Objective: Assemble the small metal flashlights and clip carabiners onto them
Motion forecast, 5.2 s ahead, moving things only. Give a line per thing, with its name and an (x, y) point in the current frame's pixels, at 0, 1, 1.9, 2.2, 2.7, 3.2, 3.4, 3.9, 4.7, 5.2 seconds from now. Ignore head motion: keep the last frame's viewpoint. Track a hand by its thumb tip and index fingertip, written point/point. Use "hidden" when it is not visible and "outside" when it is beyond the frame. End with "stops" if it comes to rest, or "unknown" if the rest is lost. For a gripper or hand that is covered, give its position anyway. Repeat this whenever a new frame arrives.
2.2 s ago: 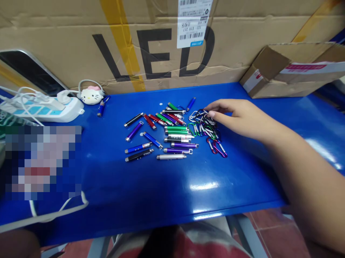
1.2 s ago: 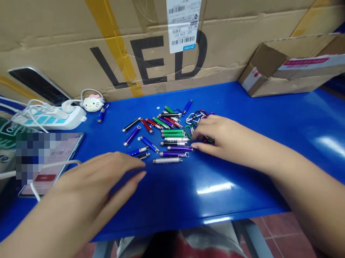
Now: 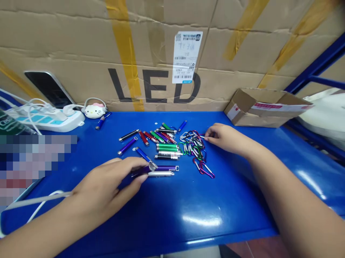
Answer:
purple metal flashlight: (143, 171) (129, 163) (132, 174) (131, 174) (136, 181) (103, 150) (102, 152) (99, 158) (92, 172) (92, 172)
purple carabiner: (203, 137) (141, 164) (151, 168) (153, 166) (155, 165) (110, 147) (110, 149) (111, 152) (111, 159) (111, 159)
purple carabiner: hidden hidden hidden hidden hidden hidden hidden (196, 149) (172, 147) (168, 149)
left hand: (146, 177)/(149, 168) (143, 167)/(140, 177) (146, 173)/(135, 189) (146, 173)/(139, 187) (149, 180)/(144, 196) (109, 149)/(110, 149) (114, 152)/(116, 147) (137, 171)/(142, 169) (163, 177)/(162, 169) (160, 179)/(164, 167)
right hand: (207, 137)/(206, 139) (142, 163)/(140, 163) (153, 175)/(159, 173) (161, 170)/(163, 170) (161, 171)/(163, 173) (166, 164)/(169, 164) (181, 154)/(182, 154) (196, 145)/(201, 147) (173, 147)/(174, 138) (173, 148)/(174, 153)

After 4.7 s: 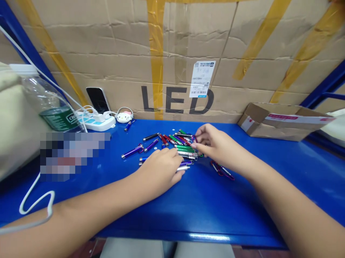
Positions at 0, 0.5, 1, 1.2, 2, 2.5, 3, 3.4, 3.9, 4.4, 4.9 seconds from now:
purple metal flashlight: (183, 163) (181, 163) (177, 149) (174, 150) (174, 148) (170, 138) (125, 138) hidden hidden hidden (128, 149)
blue metal flashlight: (147, 158) (147, 158) (147, 158) (147, 158) (147, 158) (147, 158) (147, 158) (150, 153) (151, 145) (161, 157) (157, 152)
purple carabiner: (194, 140) (191, 141) (189, 144) (187, 144) (187, 143) (184, 137) (137, 140) stops
blue carabiner: hidden hidden hidden hidden hidden hidden hidden hidden (208, 152) (184, 151) (175, 153)
left hand: (183, 171)/(181, 166) (181, 172)/(184, 164) (176, 151)/(182, 147) (174, 150)/(178, 152) (172, 143)/(170, 157) (165, 132)/(167, 145) (131, 136)/(129, 142) (149, 152)/(150, 150) (154, 147)/(153, 143) (165, 160)/(168, 155) (173, 152)/(168, 162)
right hand: (193, 144)/(193, 137) (193, 145)/(194, 150) (189, 148)/(190, 151) (188, 149)/(188, 149) (187, 148)/(190, 147) (186, 145)/(185, 140) (195, 150)/(193, 149) (213, 151)/(213, 153) (209, 153)/(210, 156) (186, 151)/(185, 146) (176, 156)/(174, 152)

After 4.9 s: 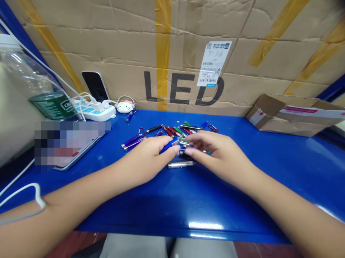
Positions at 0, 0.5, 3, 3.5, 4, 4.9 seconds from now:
blue metal flashlight: (169, 145) (168, 141) hidden hidden hidden (141, 137)
blue metal flashlight: (169, 144) (169, 144) (170, 149) (170, 141) (173, 146) (180, 156)
blue carabiner: hidden hidden hidden hidden (225, 149) (192, 142)
left hand: (182, 146)/(176, 156) (176, 139)/(173, 148) (173, 147)/(172, 147) (173, 143)/(175, 141) (175, 148)/(177, 145) (187, 157)/(189, 157)
right hand: (186, 150)/(183, 146) (189, 152)/(184, 150) (224, 153)/(227, 156) (235, 152)/(246, 157) (223, 152)/(229, 154) (196, 137)/(194, 137)

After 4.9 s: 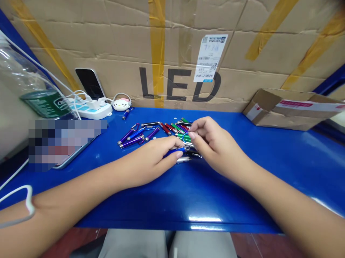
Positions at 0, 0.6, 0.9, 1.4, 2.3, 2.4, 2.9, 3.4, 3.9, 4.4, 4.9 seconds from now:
blue metal flashlight: (175, 151) (176, 146) (172, 142) (135, 113) (119, 127) stops
black metal flashlight: hidden hidden hidden (143, 150) (148, 148) (150, 147) (157, 149) (161, 147) (170, 147) (175, 145) (175, 145)
blue carabiner: (187, 137) (187, 136) (185, 137) (143, 112) (134, 126) stops
black carabiner: hidden hidden hidden hidden hidden hidden (214, 138) (205, 136) (192, 141) (189, 143) (189, 142)
left hand: (182, 152)/(184, 152) (182, 148)/(184, 148) (180, 143)/(182, 143) (144, 116)/(144, 115) (151, 150)/(145, 152) (152, 150)/(148, 152) (160, 152)/(158, 152) (169, 148)/(171, 146) (173, 151)/(177, 147) (178, 148)/(180, 147) (178, 148)/(179, 147)
right hand: (191, 133)/(189, 132) (192, 130)/(182, 126) (190, 133)/(180, 134) (196, 130)/(192, 126) (202, 142)/(200, 145) (211, 145)/(210, 148) (215, 144)/(213, 142) (204, 137)/(196, 136) (189, 135)/(184, 135) (187, 134)/(178, 137) (188, 133)/(180, 133)

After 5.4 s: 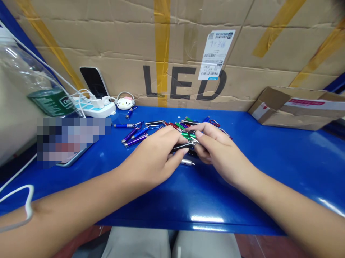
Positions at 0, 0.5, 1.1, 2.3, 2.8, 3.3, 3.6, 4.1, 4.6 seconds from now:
black metal flashlight: (183, 145) (175, 138) (138, 125) hidden hidden hidden hidden hidden hidden
black metal flashlight: (194, 152) (194, 152) (194, 152) (182, 144) (179, 147) (183, 138) (186, 137) (188, 133) (193, 136)
black carabiner: (194, 138) (192, 140) (150, 126) hidden hidden hidden hidden hidden hidden
black carabiner: hidden hidden hidden (224, 126) (217, 124) (209, 130) (202, 133) (199, 132) (199, 131)
left hand: (185, 147)/(186, 148) (180, 142)/(180, 141) (144, 125)/(143, 124) (179, 143)/(186, 139) (176, 148)/(176, 147) (179, 142)/(180, 139) (183, 143)/(184, 141) (185, 139)/(186, 138) (190, 144)/(193, 140)
right hand: (194, 132)/(189, 133) (190, 133)/(186, 138) (217, 135)/(219, 136) (222, 125)/(222, 126) (211, 124)/(208, 121) (208, 124)/(204, 126) (201, 131)/(202, 131) (191, 142)/(196, 141) (189, 146)/(191, 149)

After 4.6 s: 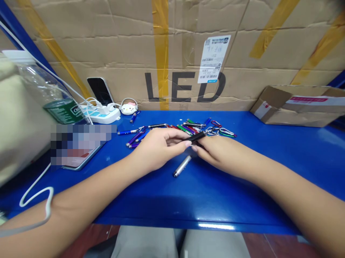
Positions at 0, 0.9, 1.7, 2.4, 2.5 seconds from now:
black metal flashlight: (195, 138) (184, 138) (150, 125) hidden hidden
black carabiner: (200, 132) (199, 131) (162, 127) hidden hidden
left hand: (192, 145)/(195, 141) (186, 139)/(183, 139) (152, 123)/(152, 123) (193, 125)/(193, 125) (193, 122)/(193, 123)
right hand: (192, 147)/(194, 150) (201, 137)/(204, 139) (211, 130)/(219, 137) (228, 128)/(223, 126) (226, 128)/(219, 126)

